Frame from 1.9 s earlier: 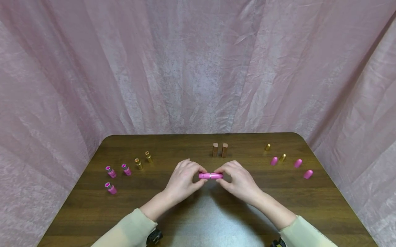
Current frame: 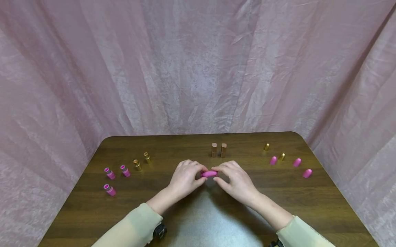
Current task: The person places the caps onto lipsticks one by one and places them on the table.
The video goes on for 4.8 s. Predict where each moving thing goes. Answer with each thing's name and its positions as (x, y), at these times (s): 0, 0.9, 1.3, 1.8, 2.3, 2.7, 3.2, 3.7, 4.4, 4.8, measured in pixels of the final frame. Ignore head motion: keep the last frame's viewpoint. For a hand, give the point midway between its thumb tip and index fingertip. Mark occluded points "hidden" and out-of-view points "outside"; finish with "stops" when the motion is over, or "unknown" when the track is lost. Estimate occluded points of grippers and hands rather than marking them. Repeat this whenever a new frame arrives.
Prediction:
capped pink lipstick: (210, 174) (202, 150) stops
left hand: (205, 175) (201, 153) (203, 152) (202, 151) (195, 151) (201, 161) unknown
right hand: (212, 174) (232, 177) (234, 179) (234, 180) (242, 177) (254, 170) (269, 157) (269, 157) (272, 161) (265, 160)

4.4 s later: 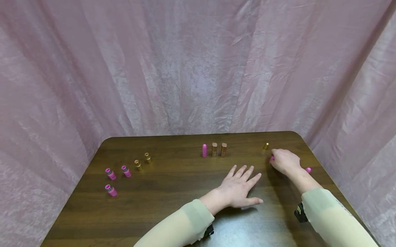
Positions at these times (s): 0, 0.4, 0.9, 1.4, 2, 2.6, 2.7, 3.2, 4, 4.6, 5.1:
pink lipstick cap: (272, 159) (269, 158) (262, 162) (247, 174) (228, 178) (220, 181) (220, 181) (223, 182) (230, 178) (233, 176) (232, 173)
pink lipstick tube: (111, 191) (111, 191) (111, 191) (111, 191) (111, 191) (111, 191) (111, 191) (111, 190) (136, 184) (153, 181) (170, 178)
right hand: (272, 160) (264, 159) (258, 163) (242, 175) (223, 180) (215, 182) (216, 182) (218, 183) (226, 179) (229, 177) (228, 175)

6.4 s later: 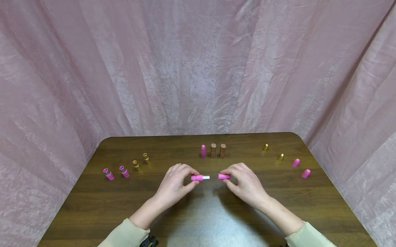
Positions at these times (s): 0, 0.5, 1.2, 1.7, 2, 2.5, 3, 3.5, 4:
pink lipstick cap: (224, 176) (218, 179) (216, 180) (216, 181) (216, 181) (216, 181) (214, 182) (200, 167) (191, 151)
pink lipstick tube: (199, 178) (202, 179) (203, 180) (204, 181) (205, 181) (205, 181) (204, 182) (193, 172) (190, 157)
left hand: (197, 179) (201, 180) (204, 181) (205, 182) (205, 183) (205, 182) (205, 183) (194, 173) (189, 156)
right hand: (220, 177) (215, 180) (212, 181) (212, 182) (212, 182) (212, 182) (210, 182) (213, 179) (215, 180)

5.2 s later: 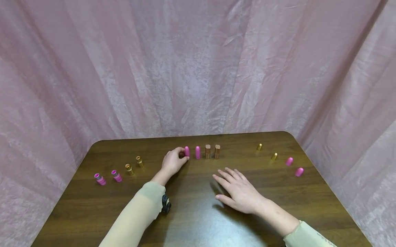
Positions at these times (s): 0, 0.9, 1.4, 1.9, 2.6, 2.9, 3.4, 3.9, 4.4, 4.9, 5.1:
pink lipstick cap: (299, 172) (299, 172) (299, 172) (299, 172) (300, 170) (300, 170) (275, 172) (250, 175) (234, 179) (220, 180) (216, 181)
left hand: (186, 154) (184, 157) (210, 180) (240, 198) (264, 202) (265, 201) (234, 188) (205, 180) (139, 159) (85, 164) (87, 174)
right hand: (213, 185) (234, 176) (257, 166) (293, 162) (294, 170) (296, 172) (272, 172) (246, 175) (230, 179) (215, 181) (212, 182)

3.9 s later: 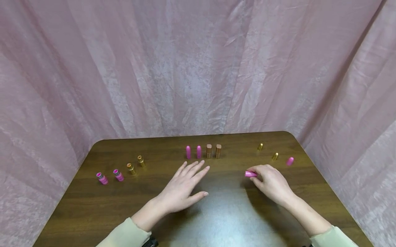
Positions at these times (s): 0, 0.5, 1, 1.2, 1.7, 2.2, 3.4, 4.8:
pink lipstick cap: (251, 174) (235, 178) (221, 179) (218, 180) (219, 181) (220, 182) (227, 180) (226, 178)
pink lipstick tube: (102, 178) (102, 178) (102, 178) (102, 178) (102, 178) (102, 177) (101, 169) (184, 178)
left hand: (206, 179) (141, 159) (87, 163) (89, 173) (100, 178) (102, 178) (102, 172) (182, 180)
right hand: (247, 174) (231, 178) (217, 180) (214, 181) (216, 182) (217, 182) (223, 180) (222, 178)

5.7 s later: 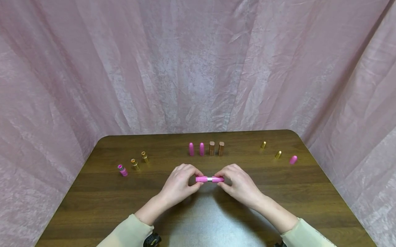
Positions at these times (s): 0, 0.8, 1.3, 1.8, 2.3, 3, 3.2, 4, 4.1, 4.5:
pink lipstick cap: (218, 180) (216, 181) (216, 182) (215, 182) (206, 176) (181, 150) stops
pink lipstick tube: (203, 179) (204, 181) (205, 182) (205, 183) (200, 179) (182, 155) stops
left hand: (201, 180) (204, 182) (205, 183) (205, 184) (201, 179) (181, 154) (180, 151) (178, 147) (178, 148) (183, 156)
right hand: (214, 181) (212, 182) (212, 183) (211, 182) (210, 179) (217, 179) (219, 180) (227, 179) (231, 178) (240, 176)

